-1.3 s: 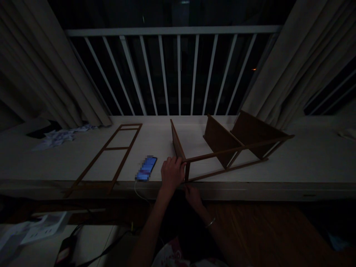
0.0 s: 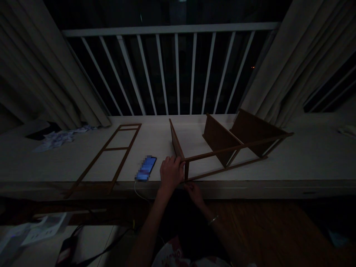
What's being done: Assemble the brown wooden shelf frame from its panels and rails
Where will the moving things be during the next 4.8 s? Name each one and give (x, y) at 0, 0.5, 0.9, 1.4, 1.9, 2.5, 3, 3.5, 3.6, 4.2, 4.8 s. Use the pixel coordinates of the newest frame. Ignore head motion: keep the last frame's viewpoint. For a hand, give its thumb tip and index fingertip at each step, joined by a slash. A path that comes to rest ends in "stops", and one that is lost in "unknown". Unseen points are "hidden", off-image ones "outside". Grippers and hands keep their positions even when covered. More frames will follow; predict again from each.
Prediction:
right hand: (186, 185)/(185, 185) (187, 186)/(183, 192) (186, 185)/(184, 189) (186, 186)/(185, 186) (185, 185)/(183, 190) (186, 186)/(188, 190) (185, 185)/(185, 185) (184, 185)/(184, 185) (184, 185)/(184, 185) (191, 188)/(191, 191) (192, 166)/(187, 166)

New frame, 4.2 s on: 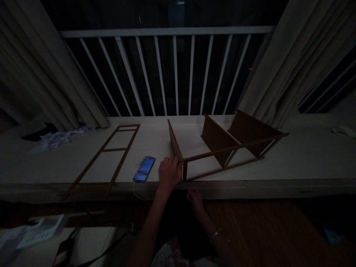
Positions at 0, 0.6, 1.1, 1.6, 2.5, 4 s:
right hand: (190, 188)/(190, 191) (190, 166)/(185, 166) (188, 164)/(185, 167) (189, 165)/(185, 168) (187, 164)/(184, 166) (188, 164)/(189, 164)

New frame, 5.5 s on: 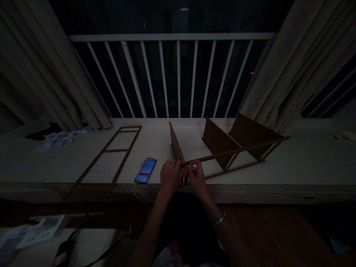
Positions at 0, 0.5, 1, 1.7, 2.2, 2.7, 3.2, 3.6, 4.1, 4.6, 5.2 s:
right hand: (189, 166)/(190, 166) (189, 167)/(189, 165) (190, 167)/(195, 160) (191, 168)/(192, 165) (189, 169)/(188, 169) (188, 169)/(188, 169) (192, 178)/(192, 179) (189, 191)/(188, 192) (186, 188)/(184, 189) stops

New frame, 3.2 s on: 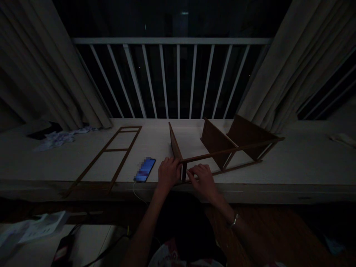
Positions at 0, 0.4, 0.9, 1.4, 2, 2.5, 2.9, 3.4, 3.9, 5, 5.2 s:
right hand: (189, 175)/(189, 176) (187, 189)/(185, 190) (183, 186)/(182, 188) stops

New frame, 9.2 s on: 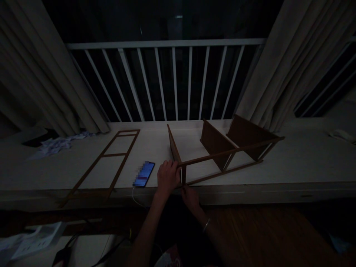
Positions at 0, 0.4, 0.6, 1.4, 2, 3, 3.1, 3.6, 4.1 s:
right hand: (184, 189)/(184, 189) (184, 191)/(181, 189) (184, 191)/(181, 189) (183, 189)/(181, 189) (183, 190)/(181, 189) (183, 190)/(180, 190) (183, 190)/(180, 190) (183, 191)/(181, 189) (189, 209)/(186, 210)

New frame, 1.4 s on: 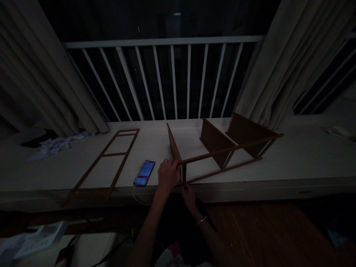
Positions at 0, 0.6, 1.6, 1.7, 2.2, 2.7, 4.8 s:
left hand: (180, 167)/(179, 165) (180, 167)/(179, 166) (181, 167)/(179, 166) (181, 167)/(179, 166) (181, 167)/(179, 166) (181, 167)/(179, 165) (182, 134)/(173, 134)
right hand: (184, 187)/(182, 187) (183, 188)/(181, 187) (184, 188)/(181, 188) (184, 188)/(181, 188) (184, 188)/(181, 187) (190, 206)/(187, 208) (221, 132)/(229, 134)

